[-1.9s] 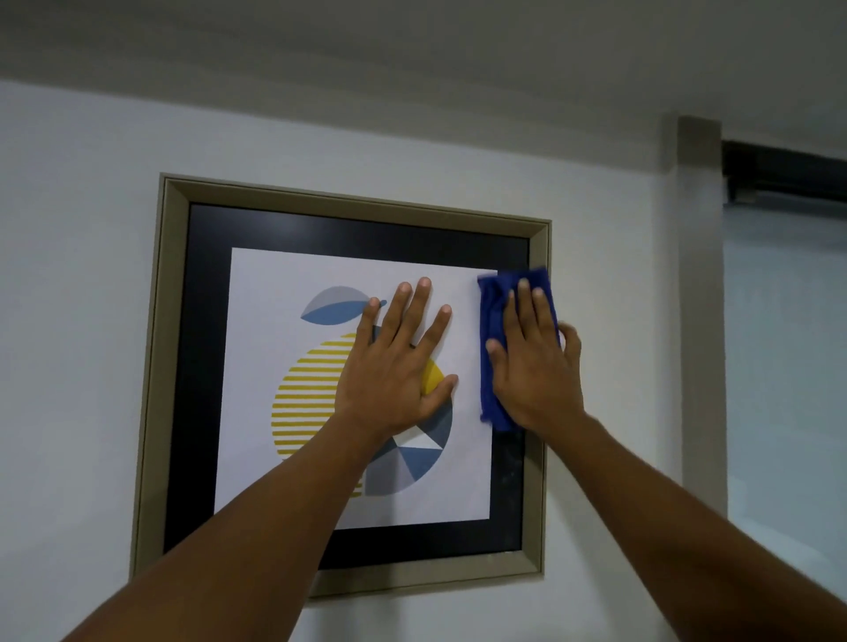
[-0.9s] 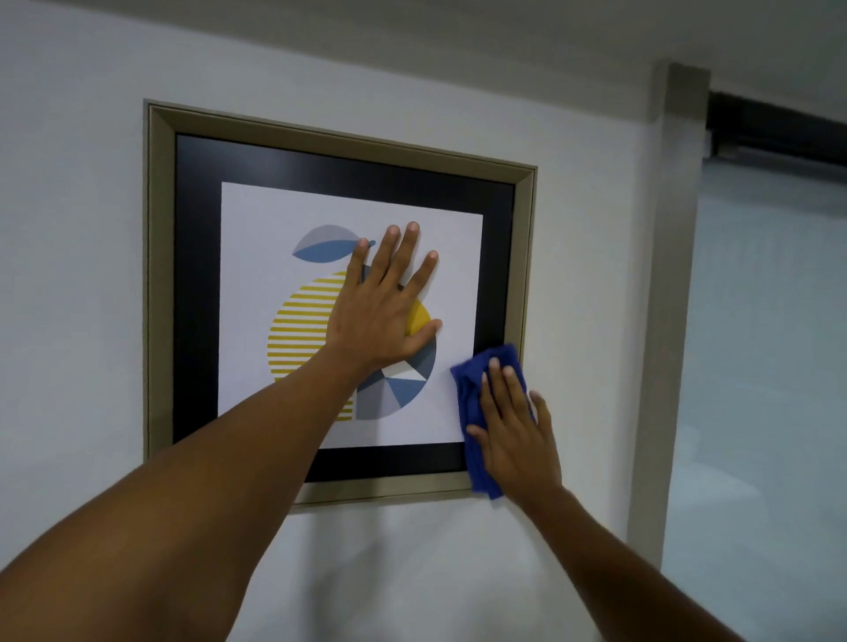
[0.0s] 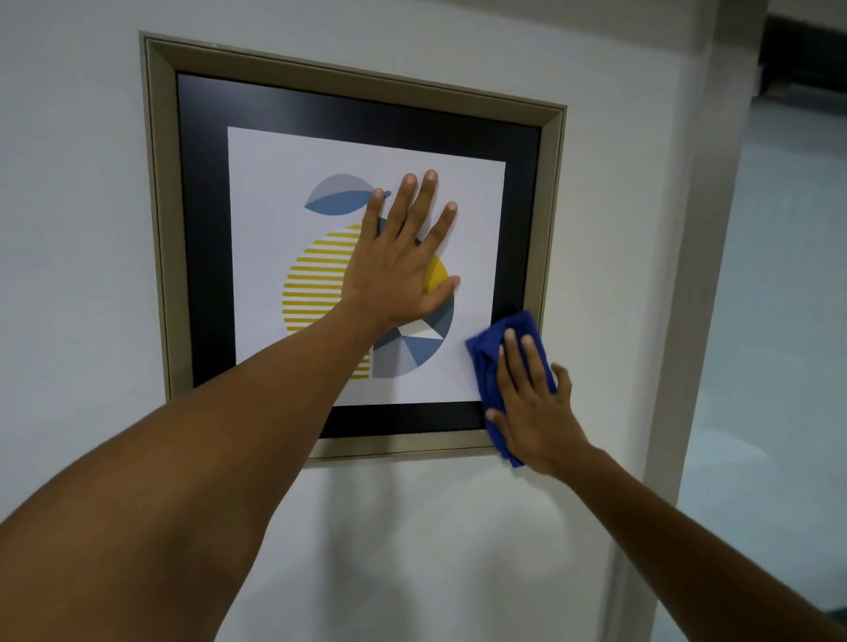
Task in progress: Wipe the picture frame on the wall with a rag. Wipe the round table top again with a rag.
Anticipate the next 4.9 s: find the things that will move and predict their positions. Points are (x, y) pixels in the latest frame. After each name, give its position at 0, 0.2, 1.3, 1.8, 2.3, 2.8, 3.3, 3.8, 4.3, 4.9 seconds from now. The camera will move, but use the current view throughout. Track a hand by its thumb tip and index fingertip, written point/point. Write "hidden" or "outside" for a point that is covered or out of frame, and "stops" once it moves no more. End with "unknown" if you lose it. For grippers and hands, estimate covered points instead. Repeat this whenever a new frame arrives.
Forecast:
blue cleaning rag: (511, 387) (509, 398) (512, 405) (533, 233) (524, 388) (533, 237) (531, 270) (732, 583) outside outside
left hand: (461, 272)/(448, 196) (460, 271)/(448, 196) (462, 271)/(449, 195) (463, 277)/(456, 202) (461, 276)/(455, 200) (462, 277)/(456, 203) (509, 305)/(503, 236) (709, 554)/(708, 506) outside outside
right hand: (493, 413)/(504, 354) (487, 432)/(503, 365) (509, 426)/(510, 371) (509, 243)/(532, 190) (516, 421)/(515, 361) (513, 255)/(528, 196) (520, 288)/(543, 233) (709, 579)/(721, 528) outside outside

